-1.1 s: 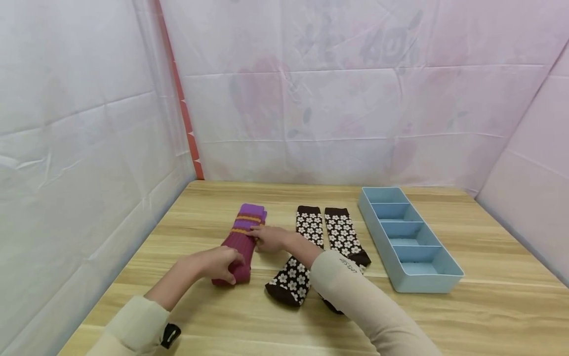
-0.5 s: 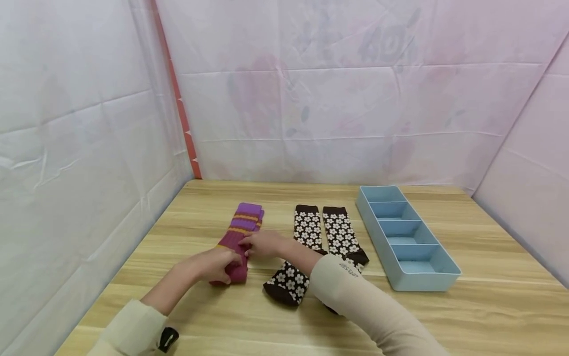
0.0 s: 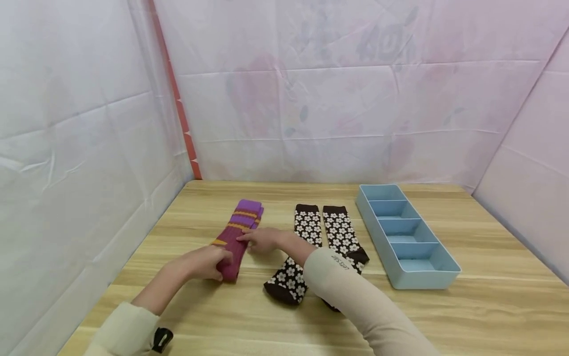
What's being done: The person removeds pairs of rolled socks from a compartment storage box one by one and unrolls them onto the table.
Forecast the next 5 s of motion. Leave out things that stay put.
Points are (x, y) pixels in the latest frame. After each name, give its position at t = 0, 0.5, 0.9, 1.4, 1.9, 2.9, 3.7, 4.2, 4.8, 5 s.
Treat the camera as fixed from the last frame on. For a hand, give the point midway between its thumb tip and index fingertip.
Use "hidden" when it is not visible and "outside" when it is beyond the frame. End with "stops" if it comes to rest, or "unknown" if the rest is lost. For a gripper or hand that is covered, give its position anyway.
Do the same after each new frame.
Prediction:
magenta sock with purple cuff and yellow toe: (234, 244) (231, 247) (230, 249) (230, 250) (231, 249) (234, 247) (234, 245) (247, 244) (257, 249) (259, 249)
left hand: (228, 278) (224, 293) (221, 294) (221, 304) (223, 271) (225, 270) (226, 264) (236, 262) (249, 269) (251, 271)
right hand: (246, 247) (246, 247) (246, 247) (246, 246) (245, 236) (252, 220) (251, 222) (264, 222) (276, 228) (278, 229)

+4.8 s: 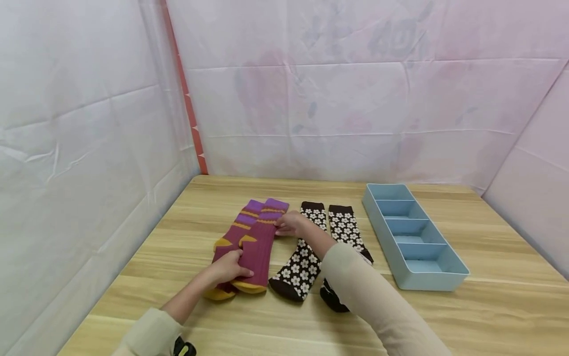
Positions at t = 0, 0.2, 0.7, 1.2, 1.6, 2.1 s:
left hand: (250, 265) (252, 267) (258, 269) (262, 271) (264, 287) (253, 251)

